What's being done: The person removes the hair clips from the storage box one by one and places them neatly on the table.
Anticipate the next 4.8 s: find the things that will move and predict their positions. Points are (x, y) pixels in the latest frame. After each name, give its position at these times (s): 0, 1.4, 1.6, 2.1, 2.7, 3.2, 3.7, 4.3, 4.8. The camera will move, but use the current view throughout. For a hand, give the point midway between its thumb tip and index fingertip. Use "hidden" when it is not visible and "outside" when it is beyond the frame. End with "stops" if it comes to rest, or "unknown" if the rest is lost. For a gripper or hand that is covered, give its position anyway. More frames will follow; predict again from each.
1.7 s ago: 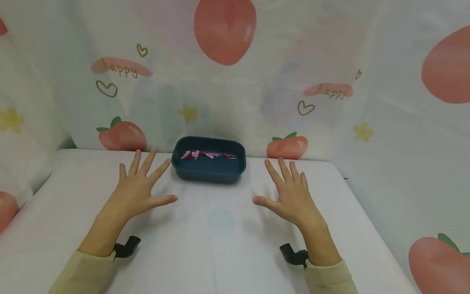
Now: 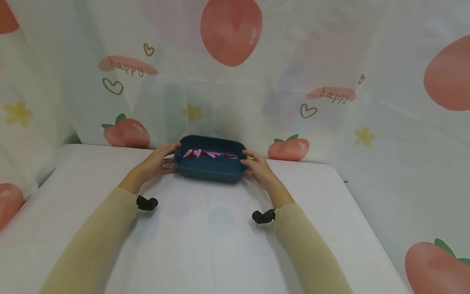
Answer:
dark blue storage box: (210, 158) (210, 185) (210, 191) (211, 203) stops
red hair clip: (228, 156) (228, 156) (228, 156) (228, 156) hidden hidden (226, 207) (229, 199) (232, 193)
left hand: (187, 144) (181, 181) (181, 186) (180, 197) stops
right hand: (251, 156) (255, 184) (256, 190) (259, 204) (235, 193) (232, 202) (232, 207) (229, 201) (236, 189)

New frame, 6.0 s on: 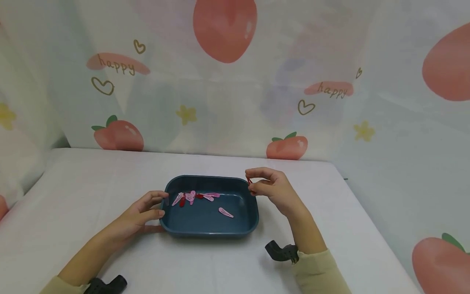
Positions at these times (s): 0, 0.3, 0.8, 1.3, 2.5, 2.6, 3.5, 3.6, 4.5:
red hair clip: (251, 187) (258, 185) (261, 191) (260, 203) hidden hidden (261, 206) stops
right hand: (256, 179) (263, 177) (266, 185) (266, 197) (235, 193) (231, 195) (225, 208) (225, 209) (229, 211)

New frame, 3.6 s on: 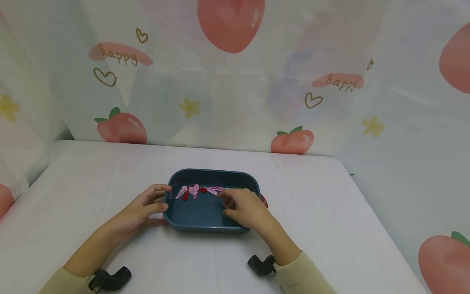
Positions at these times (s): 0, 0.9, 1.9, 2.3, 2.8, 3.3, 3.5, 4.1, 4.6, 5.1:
light pink hair clip: (225, 204) hidden (240, 189) (245, 186) (251, 182) (262, 189) (265, 188) (271, 182) (272, 185) (272, 187)
right hand: (229, 205) (233, 206) (242, 186) (250, 180) (255, 177) (264, 178) (268, 178) (276, 176) (277, 180) (277, 181)

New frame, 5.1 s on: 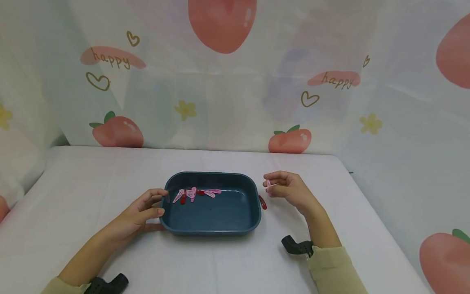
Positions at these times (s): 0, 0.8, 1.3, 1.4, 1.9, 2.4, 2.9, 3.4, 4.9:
light pink hair clip: (269, 188) (268, 194) (268, 196) (268, 196) (268, 200) stops
light pink hair clip: (210, 194) (210, 194) (210, 194) (210, 194) (210, 194) (210, 194) (210, 194) (210, 194) (211, 205)
right hand: (275, 182) (275, 190) (274, 194) (274, 194) (276, 188) (259, 176) (229, 176) (217, 187) (219, 197)

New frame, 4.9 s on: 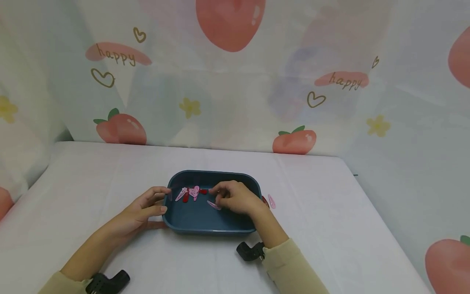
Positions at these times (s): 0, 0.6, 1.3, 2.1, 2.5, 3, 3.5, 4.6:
light pink hair clip: (214, 205) (213, 204) (213, 198) (247, 186) (257, 184) (268, 180) (271, 180) (274, 193)
right hand: (222, 197) (221, 200) (221, 196) (252, 178) (263, 177) (273, 173) (277, 173) (280, 187)

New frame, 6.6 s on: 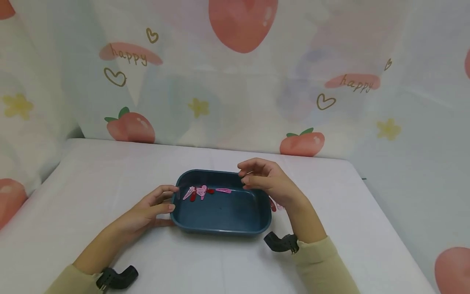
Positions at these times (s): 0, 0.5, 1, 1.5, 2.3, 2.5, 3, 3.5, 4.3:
bright pink hair clip: (224, 190) (224, 190) (222, 190) (226, 206) (225, 200) (225, 198) (235, 191) (263, 186) (282, 178)
right hand: (250, 174) (236, 183) (233, 192) (233, 200) (230, 199) (229, 196) (240, 189) (268, 182) (287, 174)

